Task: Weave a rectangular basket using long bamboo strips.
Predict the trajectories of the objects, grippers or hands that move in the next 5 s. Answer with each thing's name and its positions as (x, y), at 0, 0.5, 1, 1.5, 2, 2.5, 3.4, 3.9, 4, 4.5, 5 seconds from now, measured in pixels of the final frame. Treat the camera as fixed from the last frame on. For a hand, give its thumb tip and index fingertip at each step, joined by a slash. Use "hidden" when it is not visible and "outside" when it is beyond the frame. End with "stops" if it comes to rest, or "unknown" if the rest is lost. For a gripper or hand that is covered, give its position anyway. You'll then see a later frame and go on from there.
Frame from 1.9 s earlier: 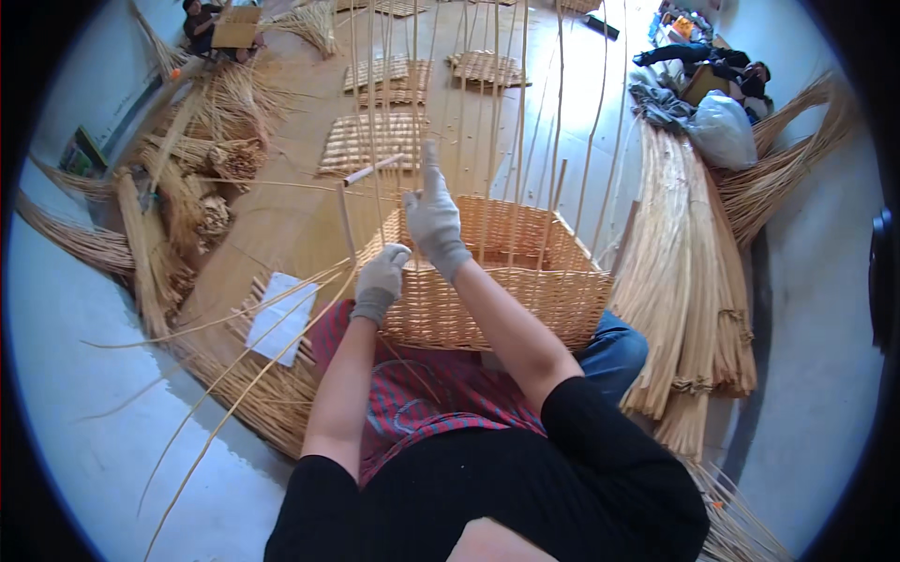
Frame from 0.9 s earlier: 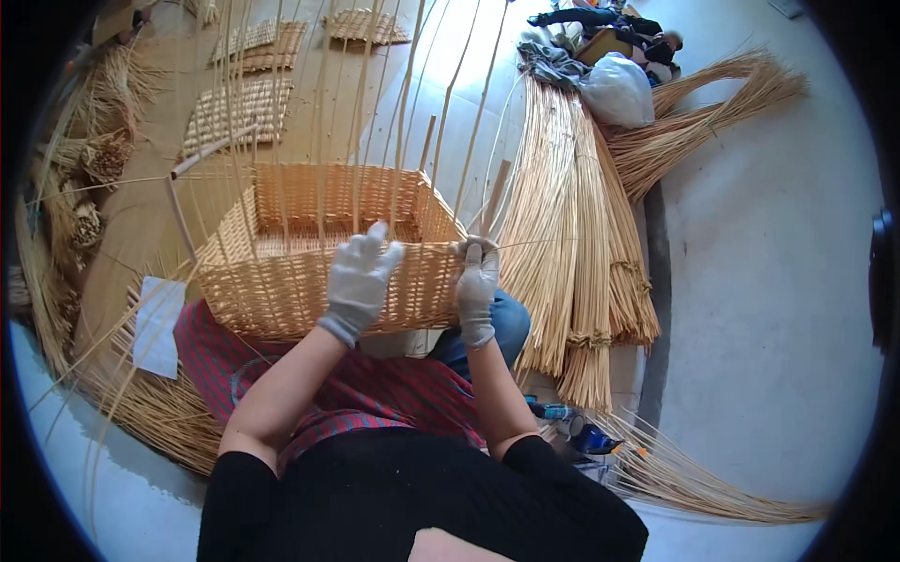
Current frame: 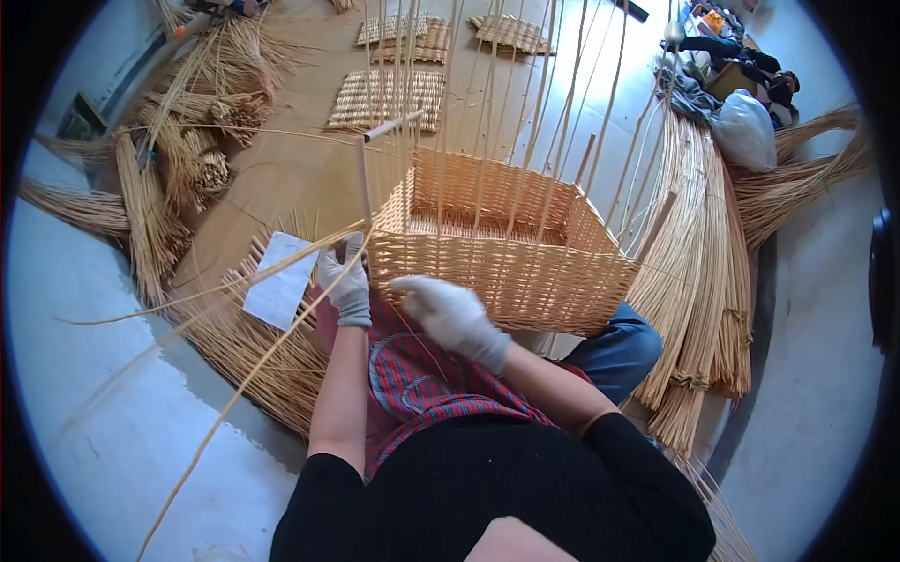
long thin bamboo strip: (204, 316) (320, 355) (460, 349) (475, 162) (563, 236) (527, 234) (583, 252) (620, 252) (638, 252) hidden hidden
long thin bamboo strip: hidden hidden hidden hidden hidden hidden hidden hidden hidden (207, 317) (209, 335)
left hand: (358, 239)/(351, 240) (359, 236)/(358, 224) (378, 242)/(376, 228) (386, 230)/(372, 215) (438, 260)/(456, 229) (438, 230)/(439, 188) (501, 259)/(508, 224) (543, 271)/(569, 241) (547, 270)/(575, 237) (471, 263)/(471, 242) (375, 247)/(361, 232)
right hand: (410, 302)/(399, 283) (336, 319)/(340, 308) (440, 303)/(430, 289) (479, 196)/(492, 168) (550, 240)/(559, 222) (463, 239)/(466, 226) (553, 266)/(556, 252) (602, 251)/(606, 236) (604, 227)/(612, 204) (549, 280)/(541, 260) (364, 279)/(365, 248)

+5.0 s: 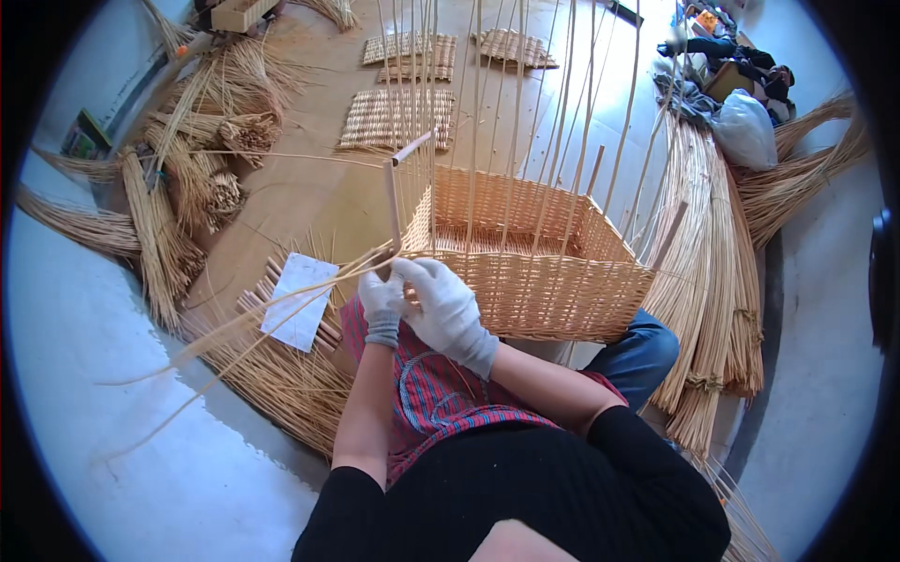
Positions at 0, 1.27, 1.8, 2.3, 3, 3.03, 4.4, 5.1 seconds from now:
rectangular woven basket: (520, 259) (531, 267) (538, 266) (524, 261) (525, 259) (525, 260) (532, 263) (518, 260)
long thin bamboo strip: (239, 358) (563, 225) (626, 263) (611, 262) hidden hidden hidden hidden
long thin bamboo strip: hidden (275, 325) (275, 325) (275, 325) (348, 320) (354, 316) (530, 232) (593, 261)
left hand: (400, 267)/(386, 252) (448, 279)/(449, 237) (532, 280)/(549, 245) (549, 281)/(569, 256) (391, 259)/(397, 248) (393, 260)/(401, 250) (483, 240)/(467, 243) (522, 274)/(548, 248)
right hand: (398, 300)/(400, 270) (513, 204)/(534, 177) (600, 260)/(600, 252) (615, 301)/(620, 286) (366, 317)/(367, 308) (366, 322)/(367, 316) (518, 203)/(522, 167) (599, 284)/(602, 267)

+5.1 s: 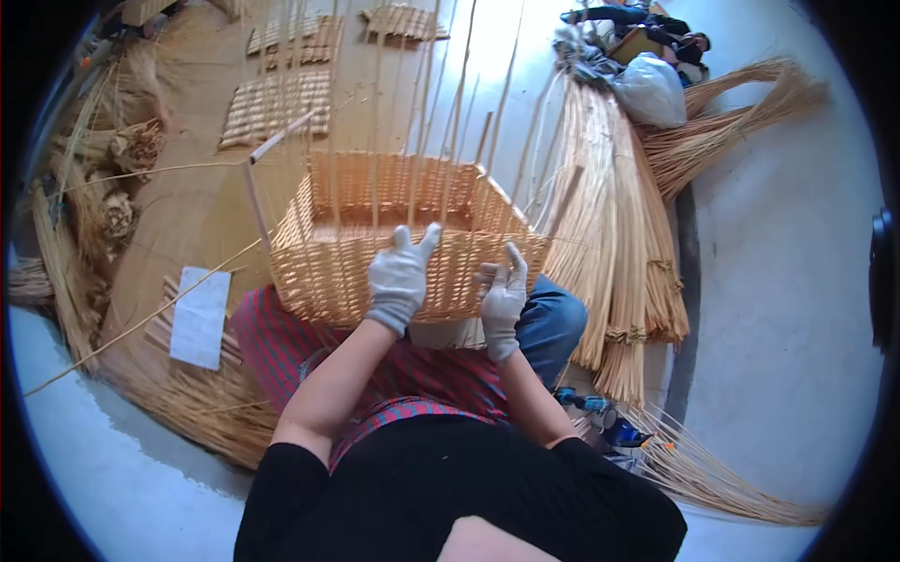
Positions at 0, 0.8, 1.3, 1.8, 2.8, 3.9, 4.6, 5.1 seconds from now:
rectangular woven basket: (405, 242) (419, 226) (405, 244) (410, 235) (419, 237) (417, 237) (415, 241) (423, 237)
long thin bamboo strip: (148, 316) (253, 182) (280, 164) (289, 226) (173, 271) (311, 233) (386, 231) (379, 188)
left hand: (411, 255)/(436, 224) (305, 246)/(280, 227) (309, 246)/(304, 230) (304, 250)/(298, 229) (267, 242)/(273, 242) (289, 234)/(290, 221) (280, 228)/(278, 219) (326, 220)/(318, 229)
right hand: (496, 257)/(498, 239) (219, 171)/(204, 143) (247, 150)/(240, 131) (270, 239)/(282, 219) (173, 286)/(175, 277) (290, 242)/(297, 202) (377, 234)/(377, 231) (353, 159)/(374, 105)

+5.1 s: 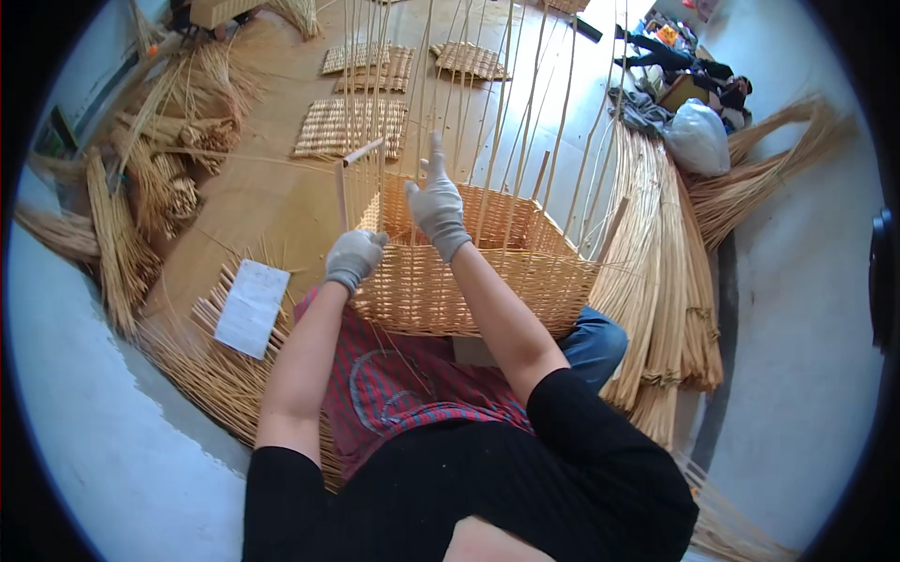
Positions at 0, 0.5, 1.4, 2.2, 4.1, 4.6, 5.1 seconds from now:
rectangular woven basket: (471, 260) (458, 260) (469, 266) (476, 268) (438, 245) (441, 251) (453, 248)
long thin bamboo strip: (436, 211) (501, 230) hidden hidden hidden hidden hidden
left hand: (385, 234)/(375, 243) (439, 274)/(457, 235) (409, 244)/(398, 238) (435, 266)/(431, 227) (333, 266)/(325, 246) (328, 282)/(313, 254) (329, 275)/(314, 256)
right hand: (416, 181)/(439, 136) (485, 190)/(487, 159) (453, 264)/(466, 231) (468, 295)/(484, 269) (480, 311)/(480, 304) (505, 305)/(501, 297) (436, 295)/(430, 283)

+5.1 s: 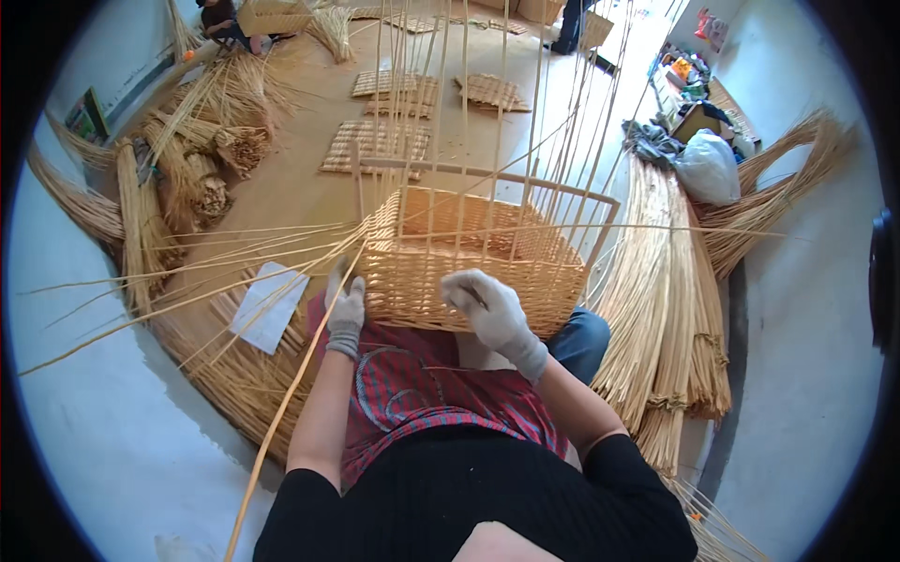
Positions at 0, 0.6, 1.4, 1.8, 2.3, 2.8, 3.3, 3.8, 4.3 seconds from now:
wooden spacer stick: (489, 174) (504, 182) (513, 144) (372, 141) (564, 277) (463, 402) stops
long thin bamboo strip: (288, 400) (288, 400) (288, 400) (288, 400) (288, 400) (341, 395) (345, 363) (516, 247) (521, 259)
left hand: (358, 278)/(345, 260) (385, 260)/(370, 248) (380, 263)/(364, 247) (376, 279)/(363, 264) (403, 304)/(407, 298) (321, 267)/(320, 267) (353, 242)/(351, 210) (348, 267)/(342, 253) (402, 265)/(380, 254)
right hand: (454, 293)/(449, 282) (375, 164)/(359, 131) (370, 87)/(373, 89) (311, 280)/(317, 278) (380, 264)/(385, 247) (330, 365)/(327, 350) (336, 389)/(353, 377) (483, 264)/(476, 259) (482, 257)/(482, 250)

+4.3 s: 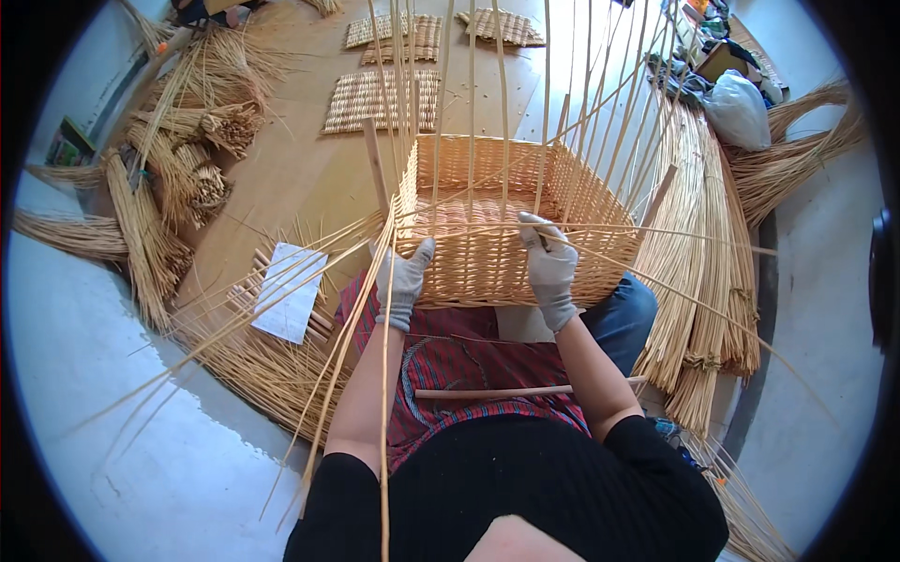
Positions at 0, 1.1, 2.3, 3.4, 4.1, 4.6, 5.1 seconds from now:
long thin bamboo strip: (591, 253) (578, 208) (559, 215) (553, 241) (540, 281) stops
left hand: (431, 240)/(404, 228) (421, 241)/(399, 199) (413, 232)/(407, 224) (430, 220)/(426, 213) (449, 253)/(444, 237) (475, 227)/(453, 226) (477, 217)/(459, 201)
right hand: (526, 227)/(525, 217) (526, 214)/(516, 193) (446, 254)/(445, 218) (457, 262)/(443, 219) (549, 234)/(547, 220) (552, 224)/(554, 213) (585, 248)/(579, 241)

